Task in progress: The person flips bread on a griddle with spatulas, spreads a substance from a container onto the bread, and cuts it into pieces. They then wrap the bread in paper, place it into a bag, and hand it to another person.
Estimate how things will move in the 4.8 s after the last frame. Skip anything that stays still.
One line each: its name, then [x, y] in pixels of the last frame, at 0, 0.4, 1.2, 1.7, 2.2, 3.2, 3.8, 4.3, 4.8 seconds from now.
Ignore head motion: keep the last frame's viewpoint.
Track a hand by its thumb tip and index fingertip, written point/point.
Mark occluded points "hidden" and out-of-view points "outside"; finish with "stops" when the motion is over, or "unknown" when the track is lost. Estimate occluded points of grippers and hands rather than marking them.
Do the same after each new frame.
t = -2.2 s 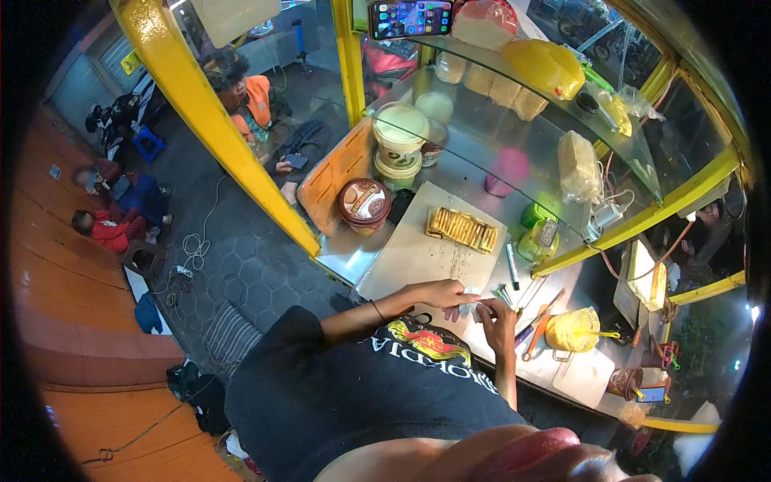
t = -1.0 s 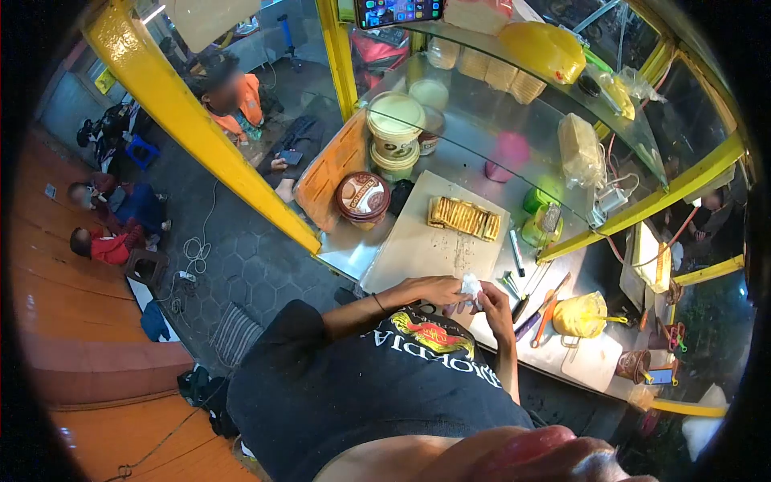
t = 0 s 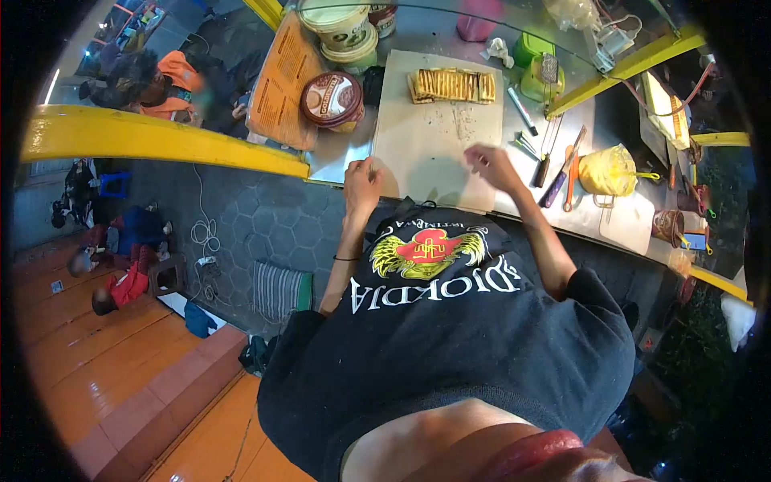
sliced toasted bread: [452, 86] [452, 86] [452, 86] [452, 86] [452, 86] [452, 131] hidden hidden hidden
brown wrapping paper sheet: [438, 130] [438, 130] [441, 133] [446, 130] [446, 122] [455, 151] [445, 128] [441, 134] [449, 139]
left hand: [379, 168]/[370, 156] [381, 166]/[369, 156] [379, 154]/[370, 169] [390, 143]/[393, 152] [390, 149]/[385, 160] [391, 155]/[391, 135] [444, 144]/[438, 89] [420, 158]/[429, 110] [433, 160]/[442, 117]
right hand: [471, 157]/[469, 154] [447, 207]/[440, 181] [433, 165]/[432, 148] [422, 174]/[419, 153] [420, 171]/[419, 149] [487, 169]/[482, 165] [469, 155]/[451, 101] [471, 153]/[456, 105] [478, 157]/[459, 116]

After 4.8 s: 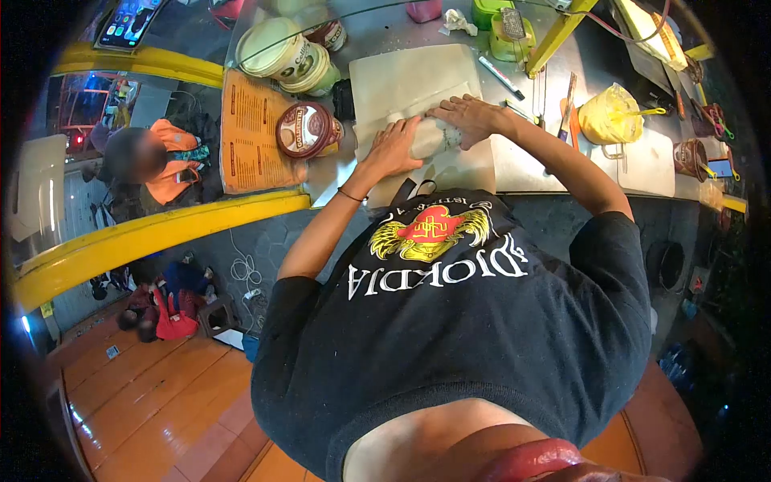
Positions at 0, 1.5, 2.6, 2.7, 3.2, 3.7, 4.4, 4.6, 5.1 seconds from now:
brown wrapping paper sheet: [426, 135] [431, 125] [432, 125] [431, 125] [432, 128] [406, 128] [428, 143] [434, 140] [429, 144]
small stapler: [518, 111] [518, 111] [483, 118] [480, 116] [477, 116] [514, 109] [514, 109] [514, 109] [485, 112]
left hand: [419, 159]/[414, 113] [471, 94]/[472, 90] [479, 100]/[472, 102] [481, 99]/[474, 101] [482, 99]/[476, 88] [392, 159]/[395, 163] [452, 90]/[446, 83] [458, 93]/[455, 88] [465, 99]/[462, 98]
right hand: [464, 143]/[431, 107] [470, 108]/[470, 101] [482, 122]/[486, 104] [478, 118]/[483, 100] [472, 113]/[474, 102] [458, 101]/[453, 94] [453, 97]/[451, 92] [472, 92]/[465, 91] [486, 115]/[484, 99]

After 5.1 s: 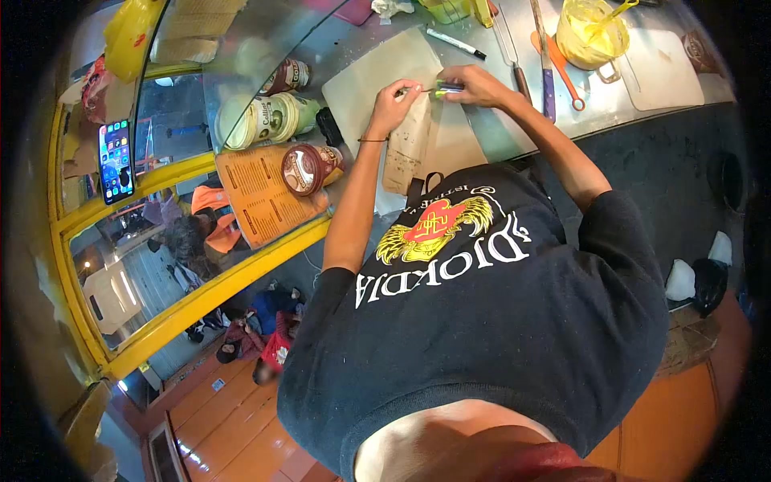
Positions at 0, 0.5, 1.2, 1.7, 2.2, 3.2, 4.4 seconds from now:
brown wrapping paper sheet: [408, 142] [408, 140] [379, 152] [290, 163] [290, 175] stops
small stapler: [447, 89] [429, 89] [484, 78] stops
left hand: [419, 87]/[418, 86] [416, 87]/[412, 87] [372, 144]/[373, 131] [296, 155]/[265, 152] unknown
right hand: [448, 92]/[441, 76] [430, 95]/[421, 80] [488, 128]/[486, 122] [599, 221]/[596, 210] unknown

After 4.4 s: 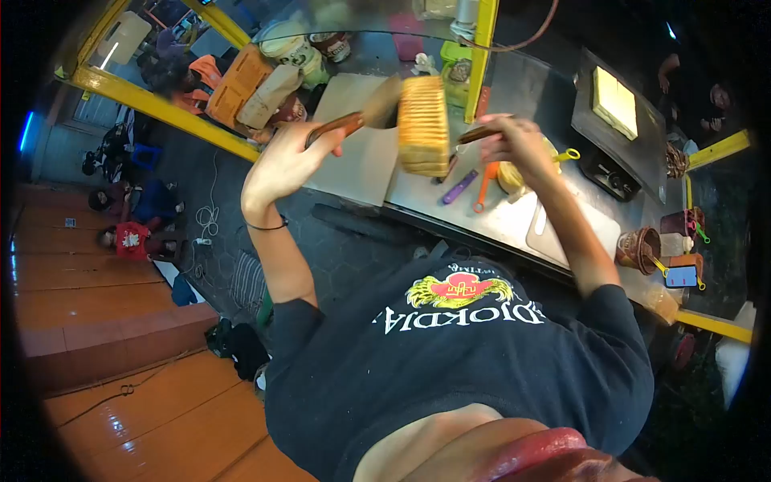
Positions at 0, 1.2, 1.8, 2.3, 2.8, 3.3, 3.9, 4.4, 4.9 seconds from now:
ridged toasted bread loaf: [423, 125] [352, 124] stops
pale double bread slab: [614, 102] [631, 110] [647, 137] [639, 122] [629, 116] stops
metal spatula with reddish wooden handle: [364, 116] [601, 76] [612, 92] [616, 104] [616, 146] [610, 149] stops
metal spatula with dark handle: [467, 136] [635, 129] [681, 152] [662, 147] [650, 179] [652, 183] [652, 183] [652, 183] hidden
two-pronged fork with wooden handle: [451, 161] [451, 161] [451, 161] [451, 161] [451, 161] [451, 161] [462, 156] [386, 153] [319, 144]
long knife with purple handle: [472, 176] [472, 176] [472, 176] [472, 176] [472, 176] [472, 176] [475, 163] [437, 169] [364, 197]
left hand: [342, 129]/[337, 146] [610, 87]/[603, 90] [617, 103]/[610, 114] [627, 122]/[610, 121] [614, 160]/[621, 168] [547, 256]/[544, 257] [464, 175]/[455, 164] [375, 163]/[379, 165] [310, 159]/[317, 149]
right hand: [494, 118]/[483, 119] [661, 132]/[655, 131] [694, 165]/[694, 161] [676, 164]/[678, 158] [670, 201]/[670, 195] [577, 267]/[576, 252] [460, 180]/[457, 183] [422, 173]/[424, 171] [365, 207]/[357, 219]

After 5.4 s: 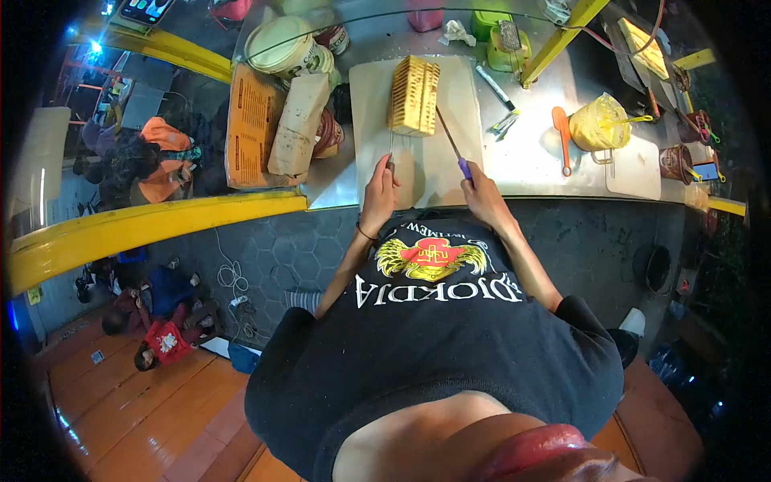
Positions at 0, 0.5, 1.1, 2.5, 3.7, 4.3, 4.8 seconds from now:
ridged toasted bread loaf: [414, 96] [401, 96] [405, 97] [411, 96] [412, 97] [430, 110] [419, 90]
two-pronged fork with wooden handle: [392, 149] [365, 183] [395, 152] [393, 109] [368, 121] [426, 113] [379, 145]
long knife with purple handle: [458, 154] [441, 148] [441, 139] [423, 125] [467, 134] [477, 204] [482, 152]
left hand: [388, 168]/[390, 154] [354, 204]/[362, 192] [393, 175]/[394, 160] [388, 123]/[388, 121] [370, 132]/[382, 127] [415, 145]/[419, 124] [384, 166]/[385, 154]
right hand: [466, 178]/[466, 167] [448, 173]/[450, 158] [449, 168]/[449, 144] [427, 148]/[429, 130] [466, 167]/[469, 149] [485, 230]/[477, 217] [496, 184]/[491, 162]

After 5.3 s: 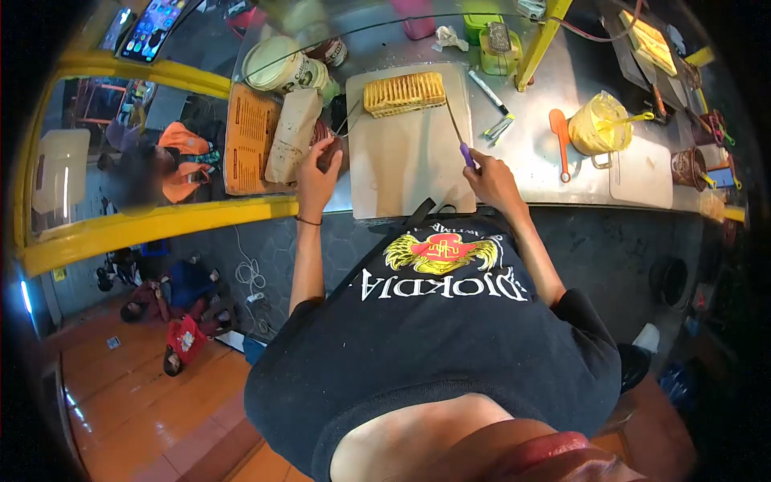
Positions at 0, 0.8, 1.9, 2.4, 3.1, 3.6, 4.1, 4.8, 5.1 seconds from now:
two-pronged fork with wooden handle: [339, 130] [409, 49] [413, 56] [385, 48] [397, 64] [395, 60] [394, 62] [381, 66] [383, 70]
long knife with purple handle: [460, 140] [463, 164] [448, 166] [442, 146] [423, 136] [417, 107] [427, 155] [409, 142] [406, 130]
left hand: [335, 149]/[329, 134] [434, 42]/[419, 56] [432, 43]/[419, 59] [413, 37]/[393, 55] [419, 50]/[404, 67] [417, 51]/[401, 66] [416, 54]/[401, 71] [401, 57]/[386, 73] [402, 60]/[390, 75]
right hand: [472, 164]/[473, 153] [475, 201]/[478, 175] [456, 195]/[455, 171] [446, 176]/[446, 165] [425, 155]/[432, 146] [419, 128]/[421, 114] [431, 188]/[431, 175] [410, 160]/[416, 149] [411, 157]/[415, 148]

